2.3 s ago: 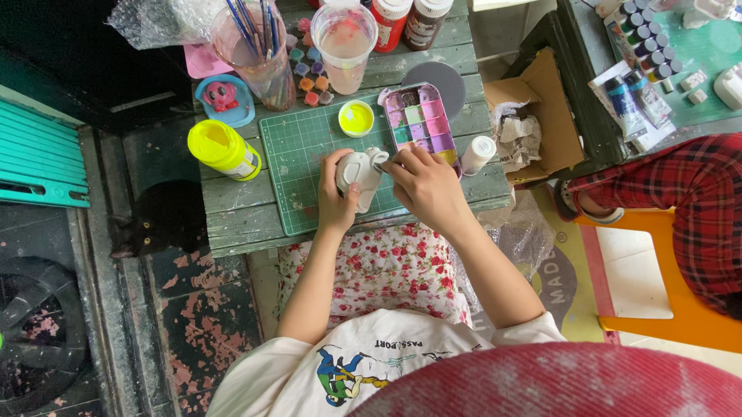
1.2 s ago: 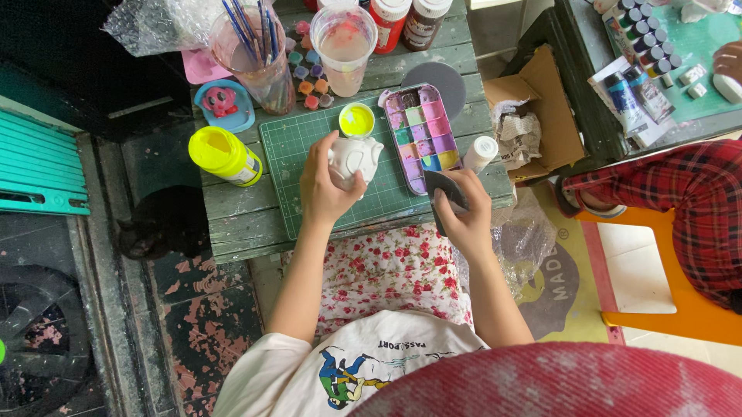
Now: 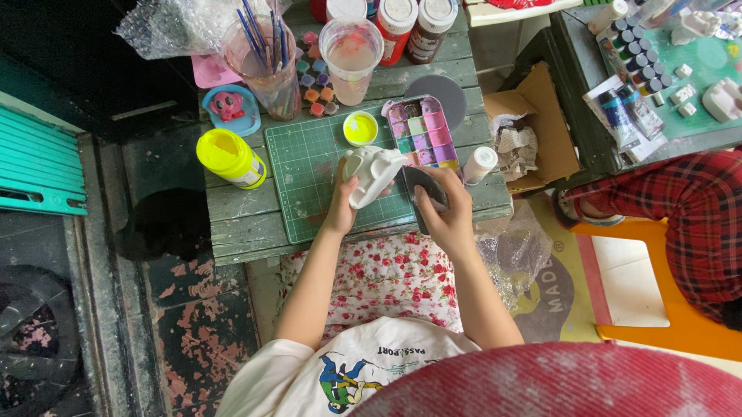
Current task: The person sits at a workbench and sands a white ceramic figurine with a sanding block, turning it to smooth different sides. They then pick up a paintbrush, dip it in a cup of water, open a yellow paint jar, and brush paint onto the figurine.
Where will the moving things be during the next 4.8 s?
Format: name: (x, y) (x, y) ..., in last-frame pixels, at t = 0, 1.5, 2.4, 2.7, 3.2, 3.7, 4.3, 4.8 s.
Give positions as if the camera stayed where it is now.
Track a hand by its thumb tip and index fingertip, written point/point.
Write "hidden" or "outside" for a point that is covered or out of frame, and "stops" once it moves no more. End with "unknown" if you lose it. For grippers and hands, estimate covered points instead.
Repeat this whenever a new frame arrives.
white ceramic figurine: (371, 174) (358, 140) (362, 142) (364, 142) (364, 142) (369, 146) (373, 155) (357, 171)
folded dark gray sandpaper: (424, 192) (388, 131) (393, 152) (395, 155) (396, 158) (419, 169) (418, 180) (381, 190)
left hand: (354, 179)/(361, 151) (359, 148)/(341, 122) (365, 155)/(346, 122) (366, 156)/(346, 122) (366, 157)/(345, 122) (373, 162)/(353, 125) (382, 169)/(359, 131) (367, 184)/(342, 147)
right hand: (418, 187)/(421, 168) (398, 149)/(389, 135) (404, 166)/(391, 151) (404, 168)/(391, 153) (400, 167)/(390, 150) (414, 162)/(406, 147) (412, 181)/(411, 160) (383, 194)/(373, 178)

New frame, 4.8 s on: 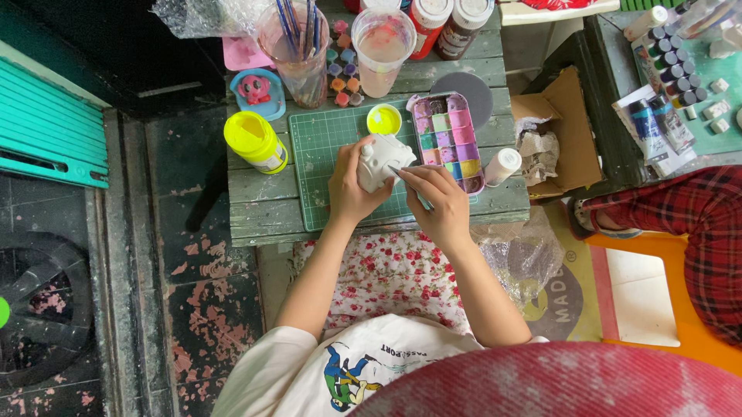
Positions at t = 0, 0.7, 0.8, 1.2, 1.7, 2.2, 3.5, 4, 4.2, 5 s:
white ceramic figurine: (384, 162) (385, 165) (385, 165) (386, 166) (354, 177) (340, 181) (360, 180) (355, 182) (353, 177) (357, 175)
folded dark gray sandpaper: (408, 183) (406, 171) (400, 172) (401, 174) (445, 197) (423, 202) (428, 219) (383, 190) (380, 185) (398, 173)
left hand: (392, 176)/(371, 137) (396, 180)/(377, 141) (392, 179)/(375, 140) (395, 180)/(378, 142) (370, 190)/(332, 159) (348, 191)/(321, 162) (372, 190)/(340, 156) (367, 196)/(344, 160) (362, 200)/(344, 157) (375, 185)/(341, 160)
right hand: (409, 187)/(402, 171) (412, 185)/(404, 168) (409, 189)/(401, 172) (409, 193)/(400, 175) (437, 194)/(437, 178) (416, 200)/(416, 189) (424, 213)/(426, 199) (382, 200)/(371, 186) (362, 204)/(351, 189) (375, 197)/(365, 185)

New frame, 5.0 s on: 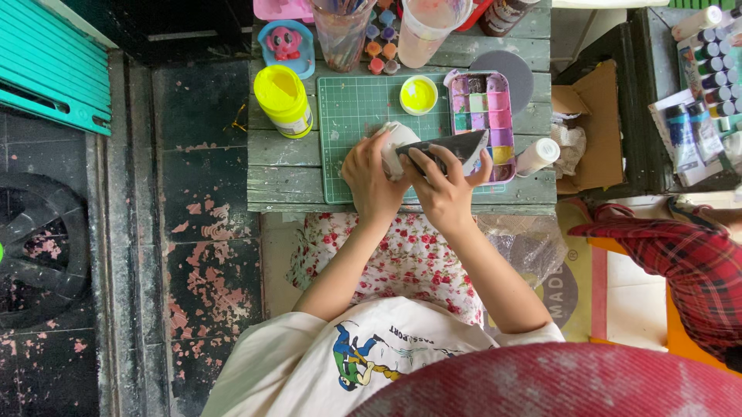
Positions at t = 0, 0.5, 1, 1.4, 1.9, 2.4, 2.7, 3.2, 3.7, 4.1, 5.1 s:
white ceramic figurine: (398, 148) (401, 152) (405, 157) (403, 155) (400, 154) (407, 161) (411, 157) (404, 153) (405, 155) (408, 160) (416, 165)
folded dark gray sandpaper: (445, 151) (462, 152) (457, 173) (440, 165) (432, 157) (460, 164) (470, 157) (451, 153) (458, 156) (473, 154) (503, 177)
left hand: (413, 162)/(384, 130) (417, 167)/(389, 134) (408, 171)/(407, 136) (398, 171)/(401, 153) (398, 173)/(396, 150) (408, 152)/(406, 140) (422, 169)/(404, 130) (411, 159)/(391, 132) (416, 169)/(388, 137) (422, 168)/(398, 139) (423, 178)/(411, 135)
right hand: (417, 174)/(408, 160) (428, 170)/(419, 162) (447, 172)/(444, 156) (435, 170)/(432, 153) (426, 169)/(420, 152) (451, 174)/(444, 159) (444, 174)/(437, 157) (429, 183)/(413, 162) (431, 187)/(417, 168) (443, 178)/(435, 163) (498, 175)/(511, 153)

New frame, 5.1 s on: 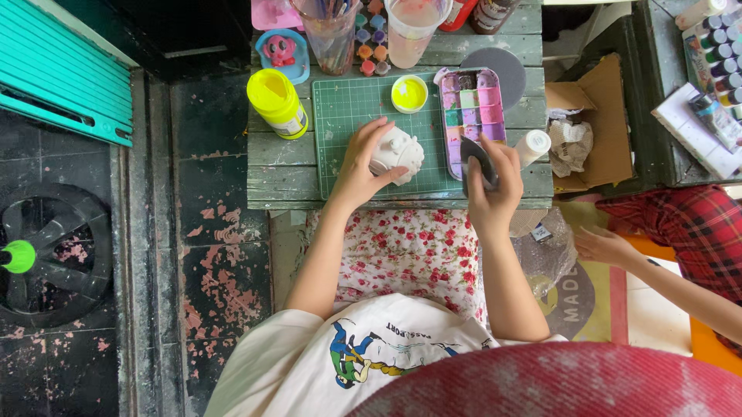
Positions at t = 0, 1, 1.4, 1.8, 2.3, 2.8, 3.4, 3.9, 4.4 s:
white ceramic figurine: (397, 155) (392, 153) (389, 154) (387, 153) (393, 152) (390, 152) (383, 158) (378, 164) (378, 165)
folded dark gray sandpaper: (477, 162) (407, 193) (398, 180) (404, 179) (471, 180) (468, 193) (433, 183) (400, 167) (400, 171)
left hand: (404, 168)/(390, 126) (394, 186)/(384, 123) (391, 186)/(379, 124) (395, 177)/(378, 122) (402, 163)/(378, 119) (394, 153)/(385, 120) (341, 146)/(387, 136) (355, 162)/(367, 144) (350, 163)/(373, 152)
right hand: (472, 161)/(482, 138) (400, 187)/(396, 173) (396, 190)/(388, 177) (396, 185)/(388, 171) (459, 172)/(464, 161) (459, 182)/(464, 173) (420, 178)/(424, 166) (401, 181)/(388, 167) (395, 193)/(381, 177)

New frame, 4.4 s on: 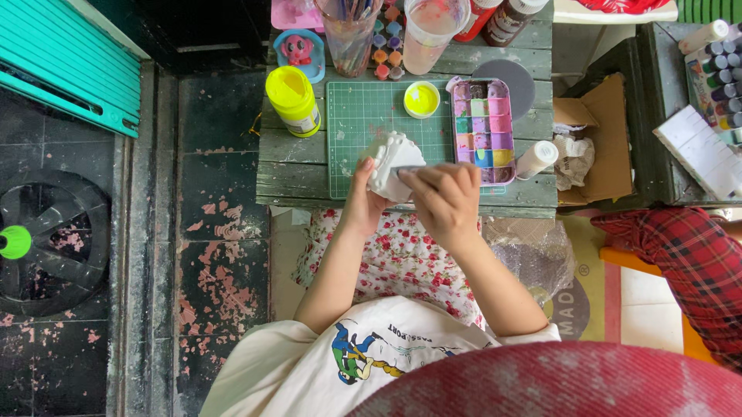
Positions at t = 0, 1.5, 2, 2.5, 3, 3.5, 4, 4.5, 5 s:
white ceramic figurine: (393, 166) (376, 162) (373, 162) (373, 160) (368, 158) (358, 154) (353, 153) (357, 156) (375, 162)
folded dark gray sandpaper: (420, 170) (438, 162) (438, 170) (432, 168) (433, 177) (437, 175) (439, 172) (442, 172) (434, 180)
left hand: (366, 161)/(387, 153) (378, 174)/(361, 134) (377, 175)/(359, 134) (374, 171)/(357, 134) (372, 166)/(351, 134) (376, 163)/(335, 131) (381, 162)/(323, 130) (375, 166)/(331, 131) (375, 174)/(361, 134)
right hand: (412, 192)/(402, 174) (423, 180)/(412, 163) (418, 187)/(405, 173) (410, 189)/(403, 174) (408, 202)/(392, 187) (410, 200)/(395, 185) (412, 201)/(395, 184) (423, 195)/(405, 184) (409, 204)/(399, 194)

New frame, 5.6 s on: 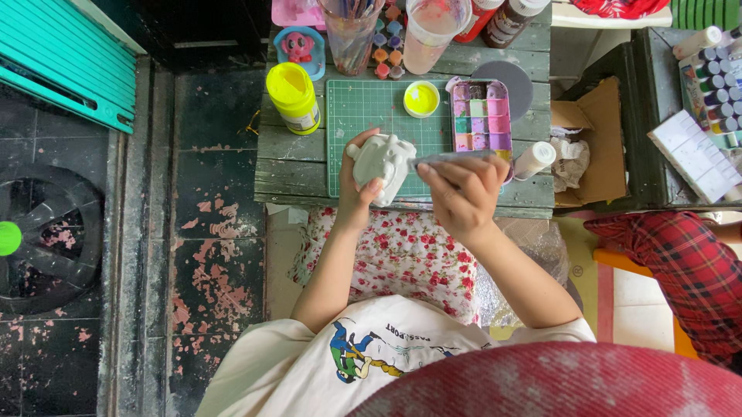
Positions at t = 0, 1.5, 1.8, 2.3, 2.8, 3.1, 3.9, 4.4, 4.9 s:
folded dark gray sandpaper: (452, 159) (445, 177) (438, 169) (445, 168) (432, 188) (440, 166) (483, 165) (476, 178) (451, 192)
left hand: (379, 182)/(374, 132) (388, 186)/(380, 133) (377, 170)/(385, 135) (376, 169)/(371, 132) (381, 174)/(367, 130) (382, 176)/(368, 129) (342, 153)/(392, 143) (333, 147)/(392, 131) (336, 142)/(394, 125)
right hand: (426, 176)/(420, 168) (436, 187)/(427, 177) (422, 186)/(414, 176) (422, 188)/(415, 178) (415, 205)/(400, 197) (425, 188)/(414, 173) (476, 150)/(473, 136) (475, 168)/(479, 151) (444, 182)/(440, 166)

